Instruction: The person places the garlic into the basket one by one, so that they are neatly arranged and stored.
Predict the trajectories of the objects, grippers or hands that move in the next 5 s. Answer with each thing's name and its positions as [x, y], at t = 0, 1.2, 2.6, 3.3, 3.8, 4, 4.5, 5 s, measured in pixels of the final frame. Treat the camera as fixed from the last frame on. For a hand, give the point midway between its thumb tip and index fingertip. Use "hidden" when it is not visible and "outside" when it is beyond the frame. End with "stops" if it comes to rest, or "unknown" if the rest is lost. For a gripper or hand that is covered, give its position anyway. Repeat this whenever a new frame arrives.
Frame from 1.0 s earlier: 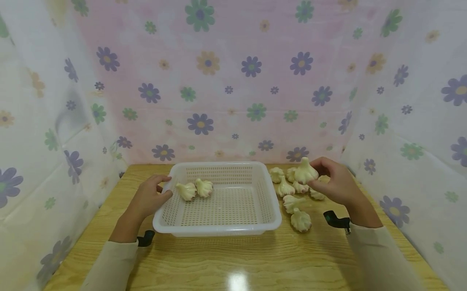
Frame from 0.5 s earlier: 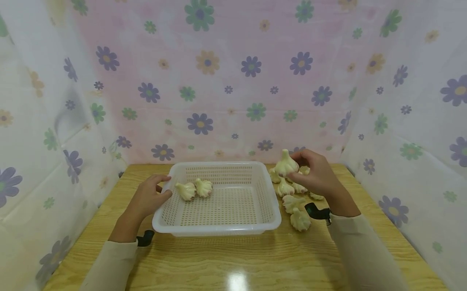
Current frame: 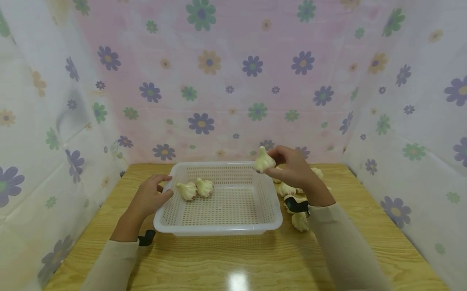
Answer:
white garlic bulb: [264, 162] [233, 172] [223, 183] stops
right hand: [269, 164] [238, 176] [230, 186] [230, 185] [229, 184] [229, 184] [229, 181] [227, 179]

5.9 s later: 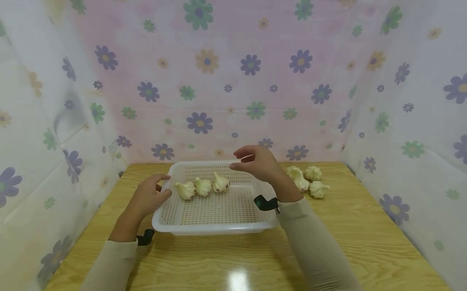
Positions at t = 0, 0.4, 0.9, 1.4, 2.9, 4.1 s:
right hand: [236, 161] [257, 171] [277, 180] [302, 188] [307, 214] [309, 215]

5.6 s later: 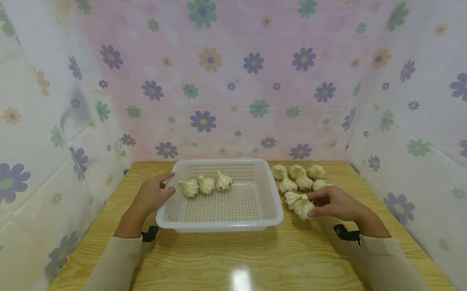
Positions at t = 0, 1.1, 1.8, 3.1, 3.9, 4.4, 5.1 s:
white garlic bulb: [304, 208] [292, 187] [278, 167] [249, 165] [241, 174] [240, 182] [241, 184]
right hand: [313, 205] [301, 187] [286, 169] [256, 164] [245, 174] [245, 181] [245, 180]

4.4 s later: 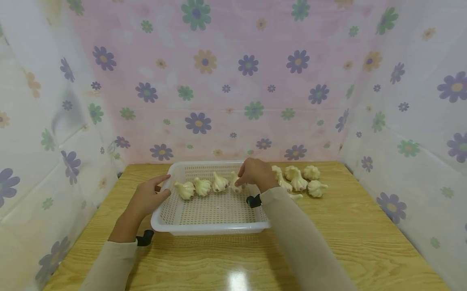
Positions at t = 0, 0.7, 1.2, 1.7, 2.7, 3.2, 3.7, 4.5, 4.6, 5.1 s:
right hand: [241, 182] [241, 182] [240, 177] [244, 168] [282, 168] [303, 171] [329, 169] [322, 175] [317, 177] [302, 193]

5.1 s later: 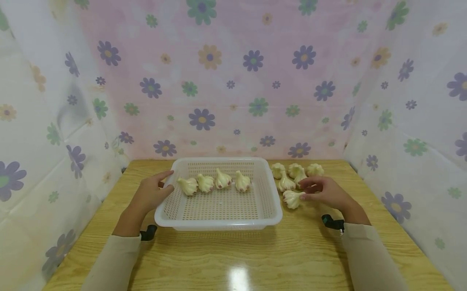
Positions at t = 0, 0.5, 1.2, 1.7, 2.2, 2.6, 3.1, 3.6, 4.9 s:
white garlic bulb: [293, 199] [293, 199] [293, 197] [293, 192] [293, 183] [289, 177] [275, 167] [253, 166] [206, 185]
right hand: [306, 191] [300, 197] [299, 197] [301, 191] [303, 180] [298, 176] [283, 165] [259, 162] [207, 184]

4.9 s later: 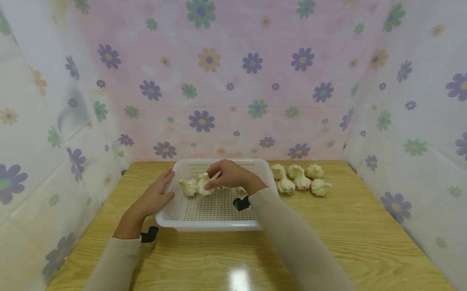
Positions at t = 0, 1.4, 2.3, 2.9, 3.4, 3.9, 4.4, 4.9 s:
white garlic bulb: [207, 186] [192, 199] [187, 208] [187, 204] stops
right hand: [207, 185] [196, 199] [194, 201] [197, 201] [196, 199] [195, 193] [201, 183] [226, 171]

